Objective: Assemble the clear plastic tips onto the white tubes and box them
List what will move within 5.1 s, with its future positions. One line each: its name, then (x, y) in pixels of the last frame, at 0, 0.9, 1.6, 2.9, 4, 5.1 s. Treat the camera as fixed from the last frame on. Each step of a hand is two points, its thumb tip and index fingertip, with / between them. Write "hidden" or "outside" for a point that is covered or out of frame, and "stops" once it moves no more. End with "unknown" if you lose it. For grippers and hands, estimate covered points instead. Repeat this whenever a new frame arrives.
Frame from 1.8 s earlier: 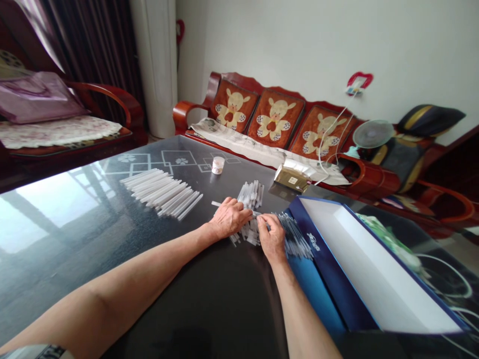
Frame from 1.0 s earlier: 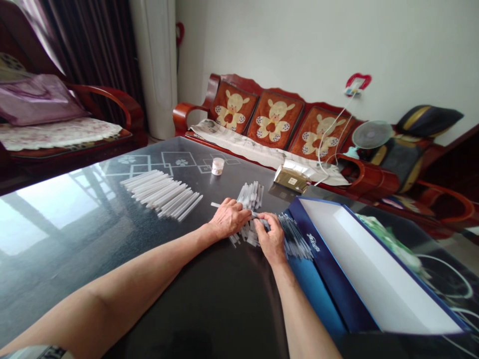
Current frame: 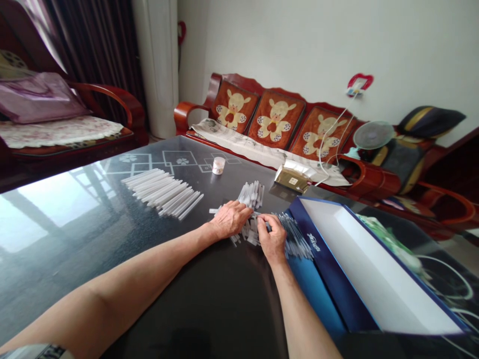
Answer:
white plastic pen tube: (234, 213) (227, 207) (225, 203) (256, 210) (253, 214) (245, 209)
left hand: (249, 215)/(248, 216) (249, 214)/(243, 215) (242, 208)/(249, 206) (244, 203)/(246, 202) (256, 215)/(251, 215) (246, 205)/(246, 208)
right hand: (261, 219)/(258, 218) (274, 217)/(276, 209) (272, 222)/(267, 219) (274, 210)/(273, 210) (264, 208)/(265, 210) (268, 216)/(266, 212)

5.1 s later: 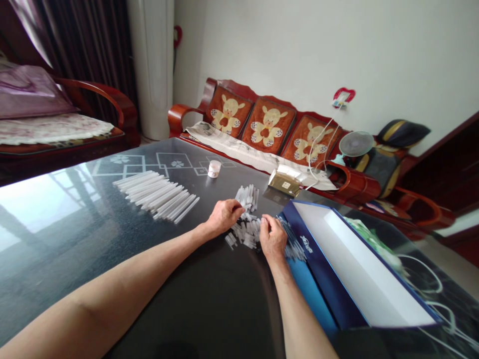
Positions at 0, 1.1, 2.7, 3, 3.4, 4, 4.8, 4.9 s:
white plastic pen tube: (242, 212) (161, 178) hidden hidden hidden hidden hidden hidden
white plastic pen tube: hidden hidden (236, 187) (237, 205) (241, 216) (231, 213) (227, 211) (227, 212)
left hand: (243, 209)/(242, 212) (171, 178)/(169, 183) (235, 193)/(236, 190) (231, 207)/(238, 203) (231, 215)/(238, 214) (247, 221)/(249, 218) (245, 216)/(242, 216) (245, 217)/(242, 217)
right hand: (265, 219)/(262, 215) (266, 220)/(262, 218) (270, 219)/(264, 219) (273, 218)/(269, 212) (267, 220)/(262, 218) (256, 217)/(252, 224) (253, 218)/(250, 217) (253, 217)/(250, 218)

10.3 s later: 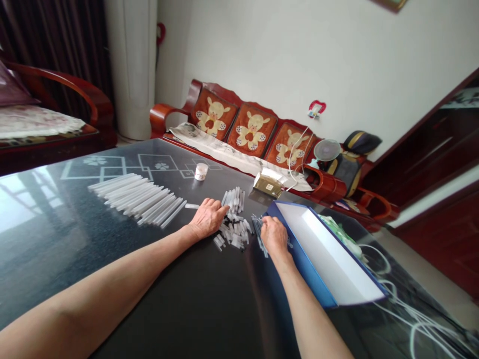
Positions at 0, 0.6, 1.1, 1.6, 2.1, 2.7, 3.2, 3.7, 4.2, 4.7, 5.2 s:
white plastic pen tube: (207, 208) (214, 211) (234, 200) (218, 193) (233, 215) (235, 215) (225, 209) (220, 209) (207, 199) (138, 183) hidden
left hand: (224, 213)/(228, 210) (225, 216)/(235, 205) (229, 211)/(231, 207) (223, 192)/(225, 193) (235, 218)/(230, 218) (240, 219)/(234, 224) (232, 208)/(224, 215) (230, 207)/(226, 211) (212, 200)/(210, 199) (154, 181)/(152, 182) (228, 192)/(225, 188)
right hand: (265, 224)/(260, 221) (245, 216)/(241, 212) (247, 216)/(247, 213) (234, 220)/(232, 216) (244, 211)/(241, 212) (246, 211)/(243, 212) (248, 218)/(245, 213) (236, 224)/(234, 219) (237, 222)/(237, 219) (239, 222)/(238, 220) (244, 220)/(241, 219)

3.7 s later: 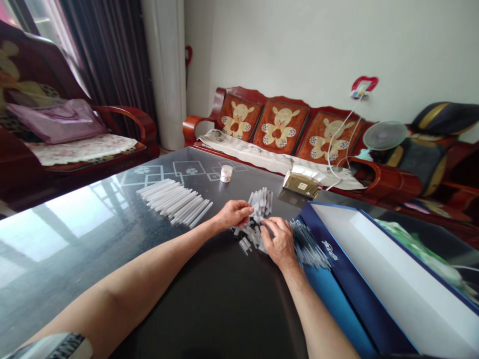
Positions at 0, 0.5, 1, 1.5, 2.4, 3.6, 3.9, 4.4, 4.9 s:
white plastic pen tube: (245, 211) (232, 201) (172, 187) hidden hidden hidden hidden hidden hidden
white plastic pen tube: hidden hidden hidden hidden (247, 193) (247, 216) stops
left hand: (255, 209)/(252, 213) (236, 201)/(235, 201) (184, 185)/(183, 186) (254, 193)/(250, 189) (253, 196)/(246, 195) (265, 221)/(262, 220) stops
right hand: (263, 227)/(261, 222) (264, 226)/(264, 222) (266, 225)/(265, 223) (271, 224)/(269, 223) (275, 222)/(270, 221) stops

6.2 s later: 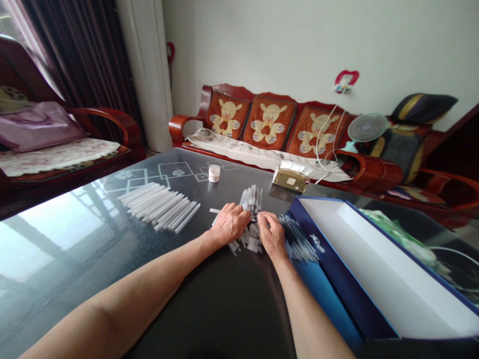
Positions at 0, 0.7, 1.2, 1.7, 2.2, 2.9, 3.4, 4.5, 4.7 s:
white plastic pen tube: (232, 214) (232, 214) (231, 214) (225, 212) (226, 210) (231, 205) (225, 185) (250, 212) (251, 210)
left hand: (251, 218)/(248, 217) (249, 218)/(247, 217) (250, 218)/(247, 217) (249, 217)/(244, 215) (250, 217)/(248, 213) (247, 214)/(255, 211) (241, 189)/(244, 181) (249, 215)/(245, 219) (250, 215)/(247, 215)
right hand: (261, 216)/(257, 217) (260, 218)/(257, 217) (257, 218)/(256, 219) (271, 215)/(274, 209) (254, 220)/(249, 214) (305, 232)/(300, 228) (299, 234)/(294, 233) (263, 210)/(266, 206) (266, 207)/(266, 208)

